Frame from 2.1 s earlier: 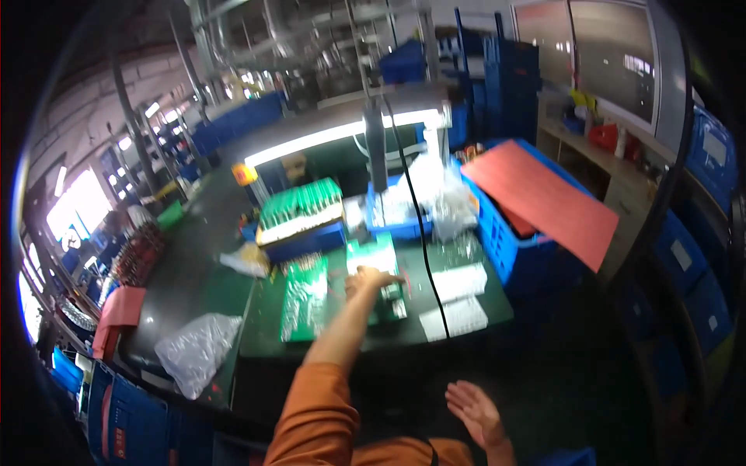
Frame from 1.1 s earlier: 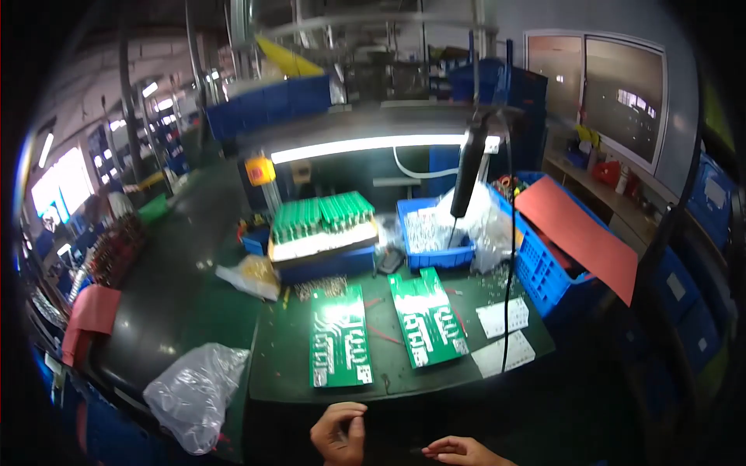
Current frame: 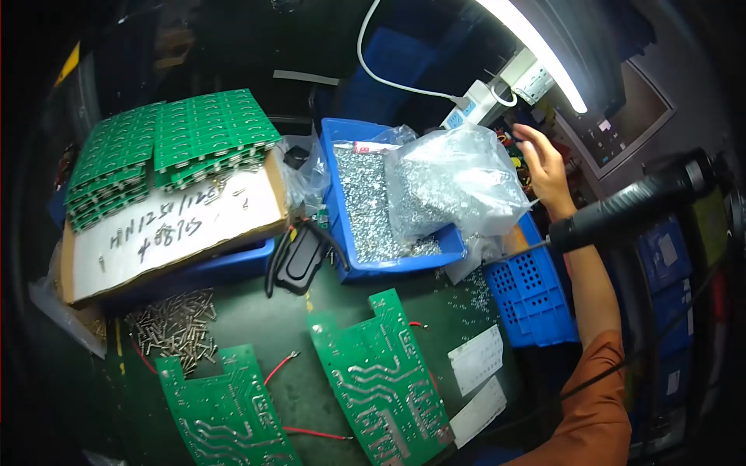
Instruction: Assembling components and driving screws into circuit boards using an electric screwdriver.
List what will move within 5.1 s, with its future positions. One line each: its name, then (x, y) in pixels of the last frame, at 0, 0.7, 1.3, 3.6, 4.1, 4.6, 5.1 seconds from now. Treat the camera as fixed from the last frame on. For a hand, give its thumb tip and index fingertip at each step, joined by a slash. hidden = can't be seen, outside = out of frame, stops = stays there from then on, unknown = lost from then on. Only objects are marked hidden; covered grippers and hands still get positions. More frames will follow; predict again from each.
clear bag of small silver fasteners: (455, 186) (443, 197) (439, 202) (449, 202) stops
right hand: (525, 146)/(519, 129) (467, 192)/(459, 160) (453, 164)/(453, 168) (471, 121)/(481, 110) (457, 107)/(465, 103) (449, 119)/(450, 118) (429, 121)/(432, 116)

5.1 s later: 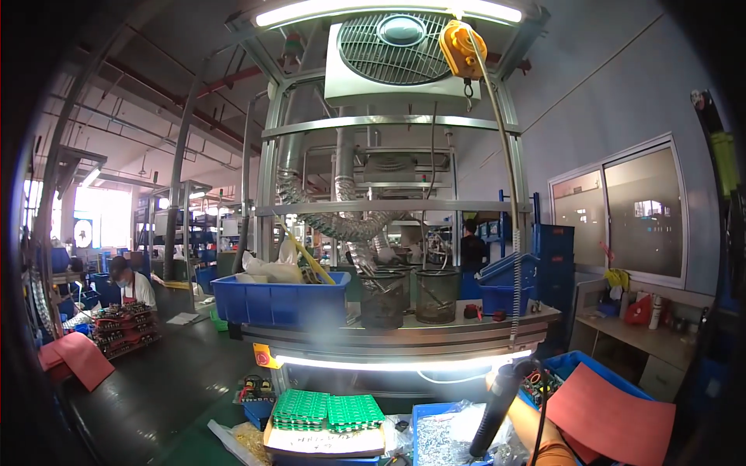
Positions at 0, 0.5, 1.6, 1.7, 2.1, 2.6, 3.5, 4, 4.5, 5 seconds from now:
white box fan with grey grille: (400, 52) (400, 52) (400, 52) (400, 52) (400, 52) (408, 67) (394, 82) (384, 94) (394, 67) (392, 70)
right hand: (485, 387)/(488, 382) (481, 402)/(487, 391) (570, 341)/(567, 339) (565, 307)/(563, 303) (537, 161)/(527, 162) (468, 105)/(448, 99) unknown

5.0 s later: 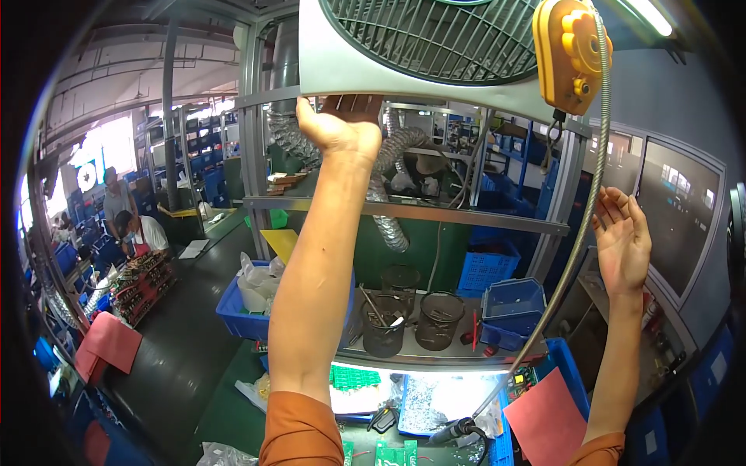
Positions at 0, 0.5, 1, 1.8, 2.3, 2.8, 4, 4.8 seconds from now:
white box fan with grey grille: (429, 29) (431, 44) (441, 58) (440, 34) (441, 15) (445, 13) hidden hidden
left hand: (299, 90)/(341, 70) (298, 77)/(333, 69) (315, 28)/(348, 29) (328, 2)/(361, 13) (332, 61)/(339, 56) (267, 119)/(289, 107) outside outside
right hand: (635, 201)/(613, 190) (619, 191)/(595, 175) (634, 144)/(614, 126) (610, 91)/(590, 78) (591, 114)/(565, 99) (645, 175)/(628, 161) outside outside

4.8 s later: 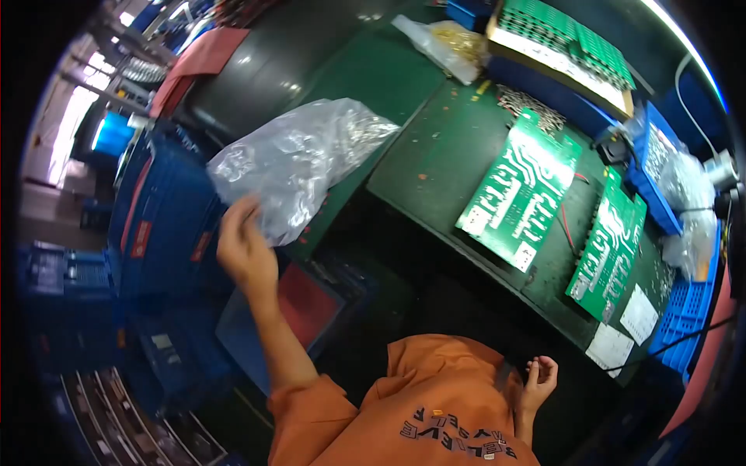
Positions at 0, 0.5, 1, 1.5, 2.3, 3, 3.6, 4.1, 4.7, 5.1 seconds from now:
large clear bag of metal parts: (297, 161) (299, 158) (292, 157) (293, 164) (281, 165) (291, 169) (291, 169) (289, 167) (298, 166) (296, 167)
left hand: (261, 216)/(265, 205) (269, 186)/(274, 173) (304, 148)/(310, 137) (323, 163)/(323, 147) (262, 161)/(270, 153) (460, 141)/(449, 136) (222, 240)/(234, 228) (297, 181)/(294, 165) (305, 176)/(299, 160) (238, 214)/(242, 208)
right hand: (535, 362)/(540, 357) (533, 352)/(536, 349) (524, 355)/(527, 353) (519, 351)/(521, 350) (521, 350)/(523, 350) (521, 360)/(523, 358) (514, 349)/(515, 347) (506, 349)/(508, 347) stops

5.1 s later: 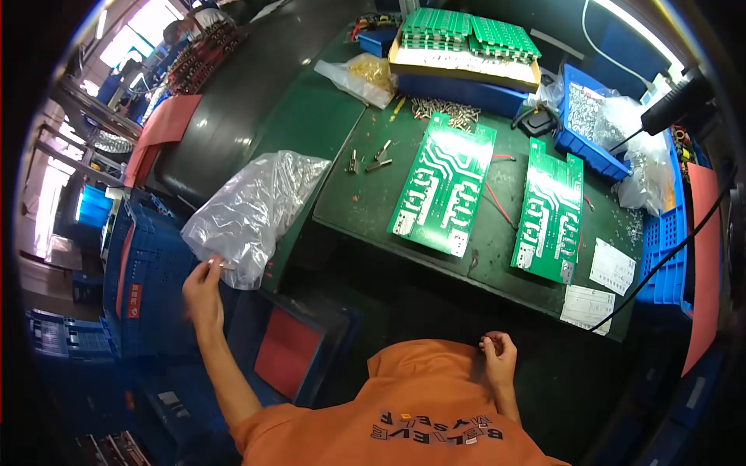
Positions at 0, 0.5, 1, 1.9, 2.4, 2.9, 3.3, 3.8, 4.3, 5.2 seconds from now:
small metal terminal piece: (379, 165) (379, 165) (379, 165) (379, 165) (387, 172) (423, 240) (458, 313) (427, 326) (425, 339) hidden
small metal terminal piece: (217, 263) (371, 185) (379, 183) (378, 182) (386, 178) (425, 245) (463, 316) (431, 328) (429, 340) hidden
left hand: (214, 261)/(218, 255) (375, 189)/(373, 174) (381, 190)/(372, 166) (368, 186)/(365, 167) (380, 184)/(381, 174) (457, 317)/(464, 300) (455, 320)/(456, 295) (416, 292)/(436, 286) (421, 311)/(438, 313) (342, 274)/(351, 267)
right hand: (486, 339)/(487, 337) (490, 347)/(490, 344) (484, 341)/(485, 339) (487, 343)/(488, 341) (492, 341)/(495, 336) (468, 308)/(472, 301) (469, 324)/(468, 320) (436, 328)/(438, 321) (431, 347)/(430, 341) (462, 359)/(464, 351)

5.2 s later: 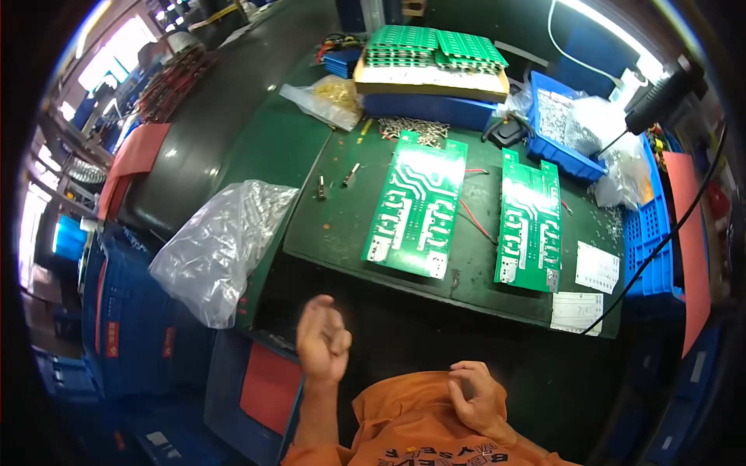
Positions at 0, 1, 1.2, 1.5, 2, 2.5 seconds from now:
left hand: (319, 308)/(327, 300) (391, 140)/(385, 134) (387, 138)/(382, 136) (390, 135)/(382, 134) (362, 103)/(366, 110) (375, 116)/(379, 120)
right hand: (454, 382)/(455, 375) (458, 370)/(460, 365) (464, 369)/(464, 364) (466, 370)/(466, 365) (461, 375)/(462, 371) (452, 376)/(453, 372)

